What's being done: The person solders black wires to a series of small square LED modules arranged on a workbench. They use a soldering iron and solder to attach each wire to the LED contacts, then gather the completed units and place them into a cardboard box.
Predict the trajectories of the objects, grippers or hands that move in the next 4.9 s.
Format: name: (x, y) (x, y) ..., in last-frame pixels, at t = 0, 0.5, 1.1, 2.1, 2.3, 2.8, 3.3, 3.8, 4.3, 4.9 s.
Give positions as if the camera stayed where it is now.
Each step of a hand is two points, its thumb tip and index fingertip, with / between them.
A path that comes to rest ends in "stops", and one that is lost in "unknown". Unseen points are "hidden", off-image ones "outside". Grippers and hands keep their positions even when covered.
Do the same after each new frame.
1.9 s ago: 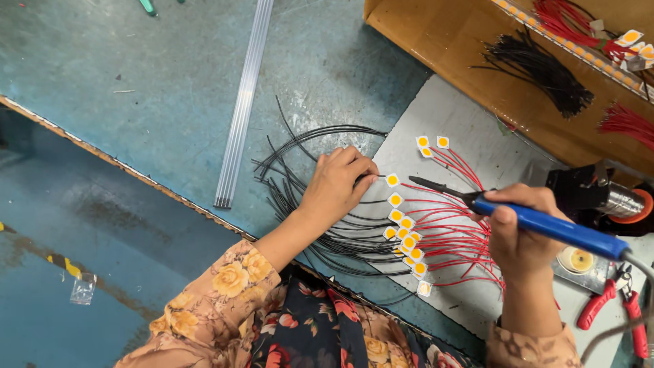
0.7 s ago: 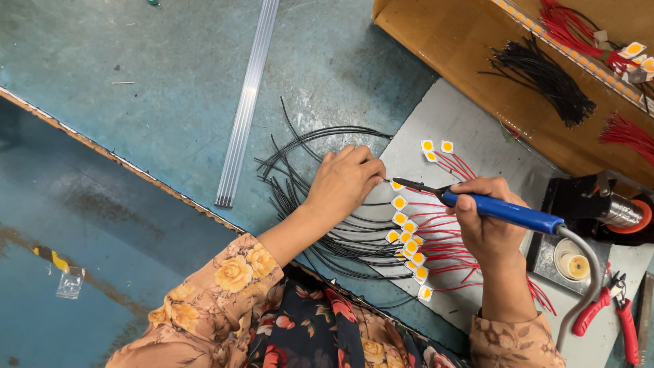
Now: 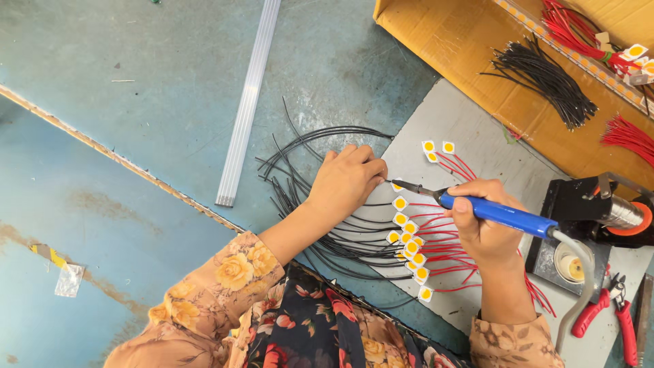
blue-handled soldering iron: (478, 208) (468, 210) (474, 210) (472, 212) (472, 212) (524, 225) (578, 249) (632, 289) (624, 275) (624, 279)
square LED module with red lead: (396, 185) (396, 185) (396, 185) (396, 185) (396, 185) (396, 185) (400, 202) (404, 206) stops
square LED module with red lead: (431, 157) (431, 157) (431, 157) (431, 157) (431, 157) (431, 157) (431, 157) (420, 166) (409, 175) (408, 184)
square LED module with red lead: (449, 147) (449, 147) (449, 147) (449, 147) (449, 147) (449, 147) (449, 147) (430, 155) (413, 162) (414, 162)
left hand: (380, 182)/(379, 178) (379, 180)/(379, 176) (378, 179)/(379, 177) (377, 179)/(379, 178) (377, 179)/(379, 178) (378, 179)/(380, 177) (381, 196)/(382, 194) (463, 171)/(470, 170) (402, 179)/(415, 163) (379, 141)/(379, 127)
right hand: (454, 199)/(459, 191) (442, 202)/(450, 196) (451, 204)/(458, 193) (448, 206)/(455, 195) (450, 206)/(457, 196) (511, 220)/(511, 206) (564, 250)/(562, 234) outside/(638, 275) (651, 296)/(621, 275) (648, 301)/(624, 274)

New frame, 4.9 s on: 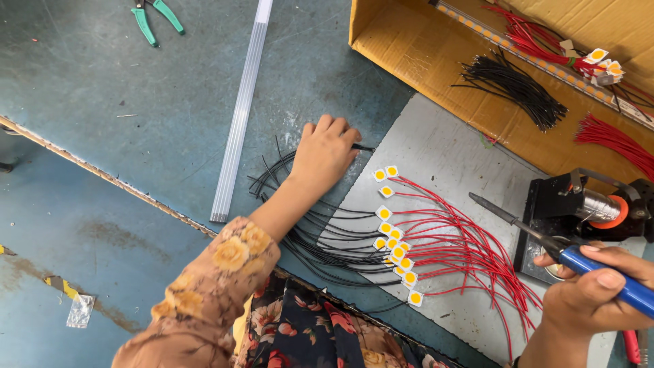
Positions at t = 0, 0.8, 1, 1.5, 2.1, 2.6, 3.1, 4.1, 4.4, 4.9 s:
blue-handled soldering iron: (589, 267) (586, 266) (552, 245) (482, 203) (464, 204) (457, 206) (451, 209) (444, 215) (484, 223) (503, 228)
left hand: (356, 155)/(355, 142) (378, 180)/(386, 169) (371, 191)/(371, 186) (365, 192)/(366, 187) stops
right hand: (608, 286)/(591, 263) (607, 269)/(586, 251) (565, 253)/(554, 235) (459, 196)/(460, 189) (440, 197)/(445, 192) (434, 198)/(440, 192) (427, 202)/(435, 196) (419, 209)/(430, 202) (461, 219)/(467, 205) (488, 226)/(497, 215)

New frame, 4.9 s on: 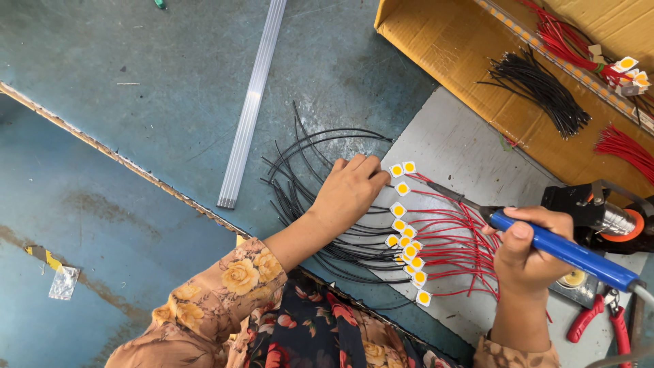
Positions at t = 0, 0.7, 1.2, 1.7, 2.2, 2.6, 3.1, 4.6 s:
blue-handled soldering iron: (531, 234) (573, 248) (572, 248) (582, 253) (575, 242) (570, 245) (514, 204) (468, 200)
square LED module with red lead: (402, 188) (399, 204) stops
left hand: (379, 188)/(383, 182) (373, 133)/(375, 130) (377, 133)/(375, 131) (384, 125)/(384, 109) (386, 149)/(380, 141) (389, 158)/(388, 151) (383, 161)/(382, 157) (383, 162)/(384, 158)
right hand: (518, 231)/(523, 219) (567, 245)/(563, 228) (562, 250)/(560, 230) (579, 244)/(570, 227) (567, 244)/(559, 226) (565, 237)/(554, 221) (495, 202)/(495, 190) (442, 192)/(452, 184)

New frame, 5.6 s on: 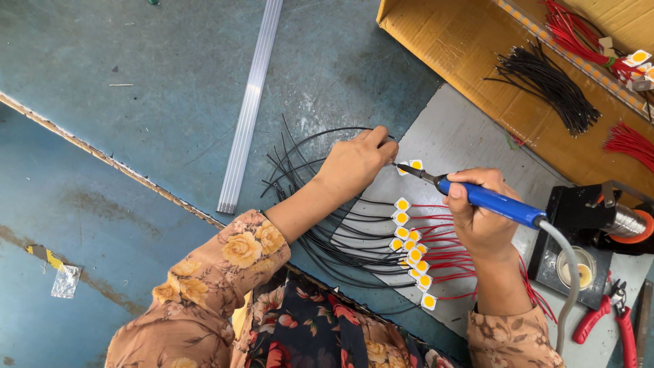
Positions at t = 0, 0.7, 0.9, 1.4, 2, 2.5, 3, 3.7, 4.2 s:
blue-handled soldering iron: (473, 194) (469, 196) (470, 196) (471, 195) (479, 199) (470, 196) (466, 198) (558, 228) (589, 249)
square LED module with red lead: (403, 169) (403, 169) (403, 169) (403, 169) (403, 169) (403, 169) (403, 169) (403, 169) (395, 191)
left hand: (387, 158)/(387, 153) (382, 159)/(388, 152) (383, 158)/(387, 152) (384, 159)/(387, 153) (384, 157)/(387, 151) (384, 157)/(387, 150) (384, 156)/(387, 150) (386, 155)/(388, 149) (375, 181)/(374, 180)
right hand: (450, 186)/(459, 178) (444, 187)/(455, 178) (443, 188)/(454, 179) (446, 186)/(456, 178) (458, 187)/(467, 176) (445, 188)/(456, 181) (442, 189)/(455, 179) (551, 215)/(550, 205) (577, 243)/(574, 231)

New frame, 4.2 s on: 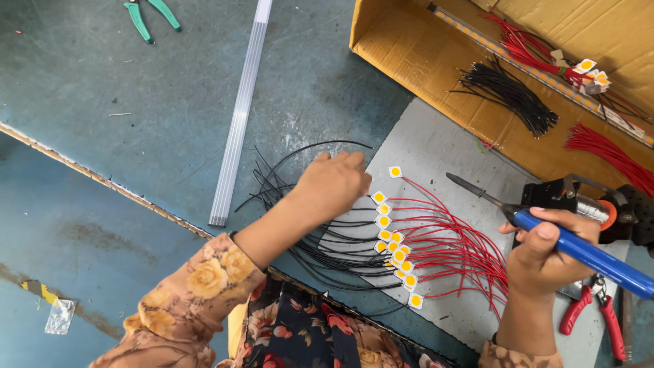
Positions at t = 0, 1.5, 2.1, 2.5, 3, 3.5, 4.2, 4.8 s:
blue-handled soldering iron: (555, 237) (491, 208) (467, 201) stops
thin black wire: (302, 148) (311, 161) stops
left hand: (359, 189)/(359, 188) (382, 163)/(382, 161) stops
right hand: (542, 232)/(542, 222) (469, 198)/(476, 188) (446, 190)/(454, 184) stops

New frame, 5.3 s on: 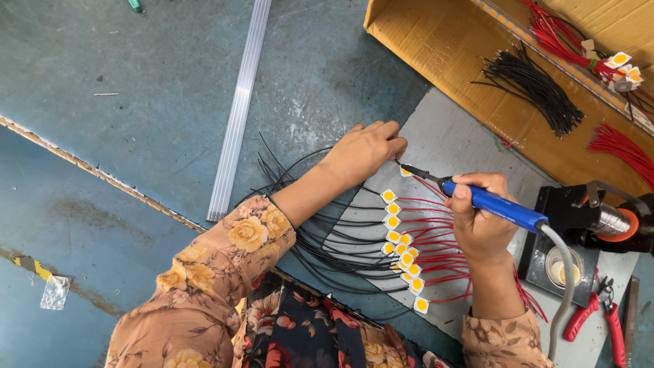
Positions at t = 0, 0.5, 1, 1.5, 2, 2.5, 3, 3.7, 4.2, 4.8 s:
blue-handled soldering iron: (477, 197) (481, 197) (475, 197) (530, 215) outside outside outside stops
square LED module with red lead: (388, 196) (388, 196) (388, 196) (388, 196) (388, 196) (388, 196) (388, 196) (409, 178) hidden hidden
square LED module with red lead: (406, 171) (406, 171) (406, 171) (406, 171) (406, 171) (406, 171) (406, 171) (419, 173) hidden hidden
bunch of wired LED modules: (407, 259) (407, 259) (407, 259) (407, 259) (407, 259) (407, 259) (407, 259) (430, 218) (422, 196) (416, 210)
left hand: (392, 155)/(393, 154) (394, 156)/(394, 155) (394, 156)/(393, 155) (393, 156)/(394, 154) (396, 156)/(396, 154) (393, 157)/(394, 154) (376, 173)/(376, 134) (361, 221)/(358, 158) (368, 237)/(362, 183) (340, 211)/(343, 204)
right hand: (457, 184)/(465, 181) (458, 185)/(467, 181) (455, 184)/(463, 180) (527, 208)/(526, 199) outside outside outside/(639, 282) (401, 274)/(401, 266) (390, 225)/(394, 218) (402, 289)/(409, 281)

